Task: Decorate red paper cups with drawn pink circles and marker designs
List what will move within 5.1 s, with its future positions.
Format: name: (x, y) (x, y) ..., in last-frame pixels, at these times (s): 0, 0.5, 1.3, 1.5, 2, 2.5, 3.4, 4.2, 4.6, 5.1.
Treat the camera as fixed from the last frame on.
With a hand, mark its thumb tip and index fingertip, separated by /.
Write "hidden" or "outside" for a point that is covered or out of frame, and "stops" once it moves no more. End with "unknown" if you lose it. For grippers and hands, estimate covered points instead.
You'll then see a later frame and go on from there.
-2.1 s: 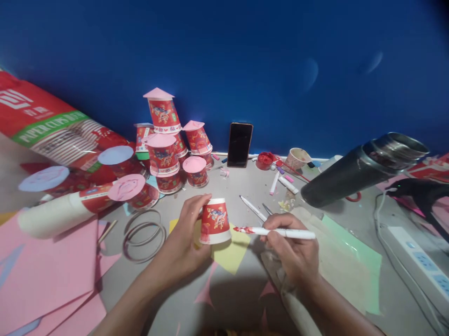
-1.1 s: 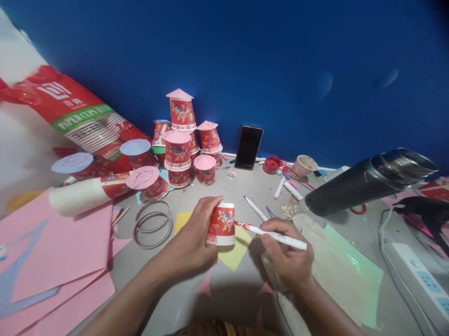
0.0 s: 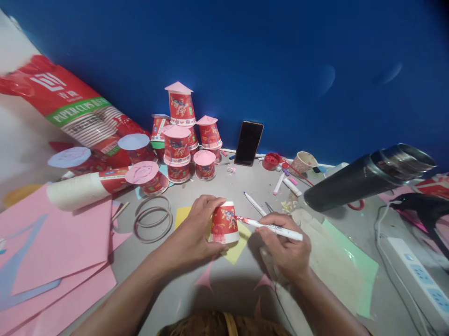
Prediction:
white marker with red tip: (269, 228) (269, 229) (269, 229) (270, 230) (268, 234) (263, 242) (259, 243) (260, 245) (261, 241) (263, 238)
left hand: (227, 242)/(229, 204) (225, 241)/(229, 203) (220, 238)/(219, 197) (220, 239)/(222, 200) (222, 231)/(225, 199) (223, 236)/(230, 201) (221, 239)/(232, 202) (218, 239)/(232, 201) (220, 237)/(233, 202) (220, 236)/(232, 202)
right hand: (262, 225)/(259, 227) (262, 227)/(259, 229) (263, 227)/(259, 230) (263, 227)/(260, 230) (260, 232)/(257, 234) (256, 238)/(250, 242) (253, 240)/(247, 245) (253, 242)/(247, 249) (255, 236)/(249, 241) (256, 235)/(250, 238)

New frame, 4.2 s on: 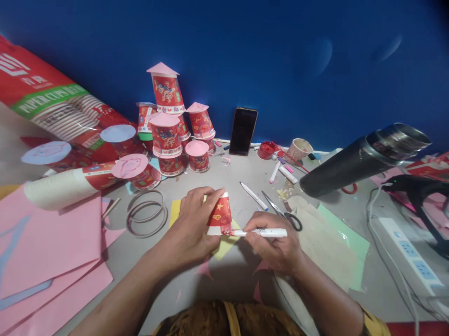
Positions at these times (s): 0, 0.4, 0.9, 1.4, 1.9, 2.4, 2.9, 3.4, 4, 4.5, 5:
white marker with red tip: (257, 232) (258, 228) (260, 226) (263, 226) (269, 225) (271, 227) (270, 228) (268, 227) (270, 227) (267, 228) (259, 237)
left hand: (215, 230)/(227, 192) (217, 227)/(228, 192) (217, 226)/(227, 192) (219, 223)/(226, 192) (217, 224)/(225, 191) (222, 224)/(225, 191) (222, 225)/(225, 192) (223, 226)/(228, 193) (220, 228)/(230, 195) (223, 231)/(231, 197) (225, 234)/(232, 199)
right hand: (250, 230)/(244, 237) (251, 224)/(245, 230) (253, 222)/(247, 227) (255, 223)/(250, 227) (261, 220)/(256, 226) (263, 221)/(259, 228) (263, 223)/(259, 233) (262, 221)/(257, 232) (264, 222)/(258, 232) (258, 223)/(252, 234) (251, 232)/(246, 240)

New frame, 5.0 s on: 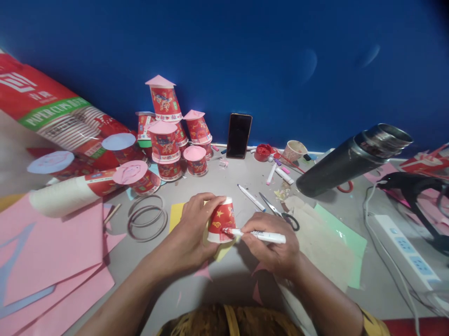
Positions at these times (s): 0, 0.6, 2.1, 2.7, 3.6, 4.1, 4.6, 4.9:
red paper cup with white rim: (222, 220) (222, 220) (220, 217) (215, 208) (217, 207) (218, 209) (218, 206) (219, 205)
white marker with red tip: (254, 235) (255, 239) (265, 230) (270, 206) (264, 200) (266, 196) (266, 199) (268, 201)
left hand: (222, 235)/(228, 201) (223, 235)/(228, 201) (224, 233)/(225, 198) (204, 224)/(211, 188) (205, 225)/(213, 187) (207, 228)/(215, 190) (215, 223)/(212, 187) (215, 225)/(211, 188)
right hand: (246, 231)/(241, 239) (245, 235)/(241, 242) (257, 225)/(254, 239) (268, 199)/(266, 205) (268, 192)/(265, 200) (267, 192)/(266, 198) (267, 196)/(264, 200) (266, 199)/(261, 201)

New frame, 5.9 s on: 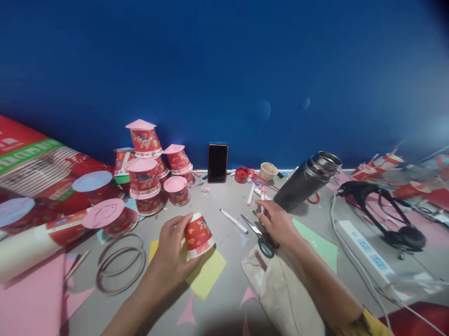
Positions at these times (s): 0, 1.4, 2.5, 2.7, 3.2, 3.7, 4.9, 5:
white marker with blue end: (234, 221) (231, 218) (224, 250) (221, 253) (219, 254) (219, 253) (218, 253) (221, 251)
left hand: (198, 245)/(192, 214) (201, 249)/(191, 214) (205, 252)/(195, 215) (205, 253)/(195, 215) (206, 253)/(196, 216) (205, 255)/(198, 217) stops
right hand: (259, 213)/(252, 204) (235, 221)/(236, 222) (225, 248)/(222, 251) (223, 251)/(219, 256) (220, 251)/(216, 256) stops

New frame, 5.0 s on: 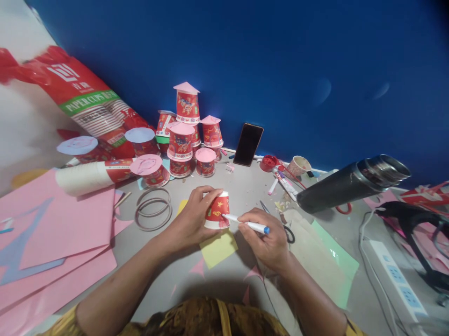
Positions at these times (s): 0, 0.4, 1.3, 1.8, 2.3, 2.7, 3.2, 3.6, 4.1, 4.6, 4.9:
white marker with blue end: (246, 223) (247, 223) (245, 227) (246, 227) (253, 226) (254, 224) (256, 223) (258, 223) (258, 224) (259, 226) (259, 228)
right hand: (241, 223)/(237, 227) (241, 223)/(236, 226) (239, 226)/(235, 228) (241, 226)/(237, 227) (247, 224)/(243, 226) (248, 222)/(245, 224) (251, 222)/(247, 224) (253, 220)/(249, 225) (255, 221)/(250, 226) (256, 221)/(252, 230) (256, 223)/(252, 233)

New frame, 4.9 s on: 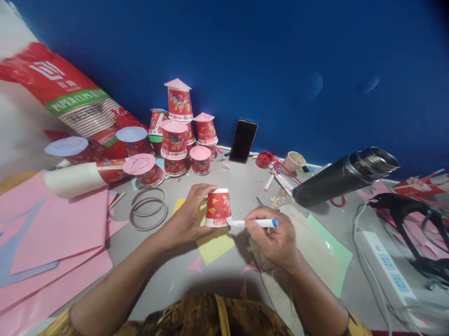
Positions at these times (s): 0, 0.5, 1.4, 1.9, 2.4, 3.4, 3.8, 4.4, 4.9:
white marker with blue end: (253, 223) (254, 218) (240, 232) (241, 229) (241, 228) (246, 224) (247, 224) (248, 224) (252, 223)
right hand: (250, 218)/(246, 229) (251, 215)/(247, 222) (232, 231)/(230, 235) (234, 228)/(231, 230) (234, 227)/(232, 229) (240, 223)/(237, 225) (241, 222)/(238, 225) (242, 222)/(239, 225) (246, 220)/(244, 223)

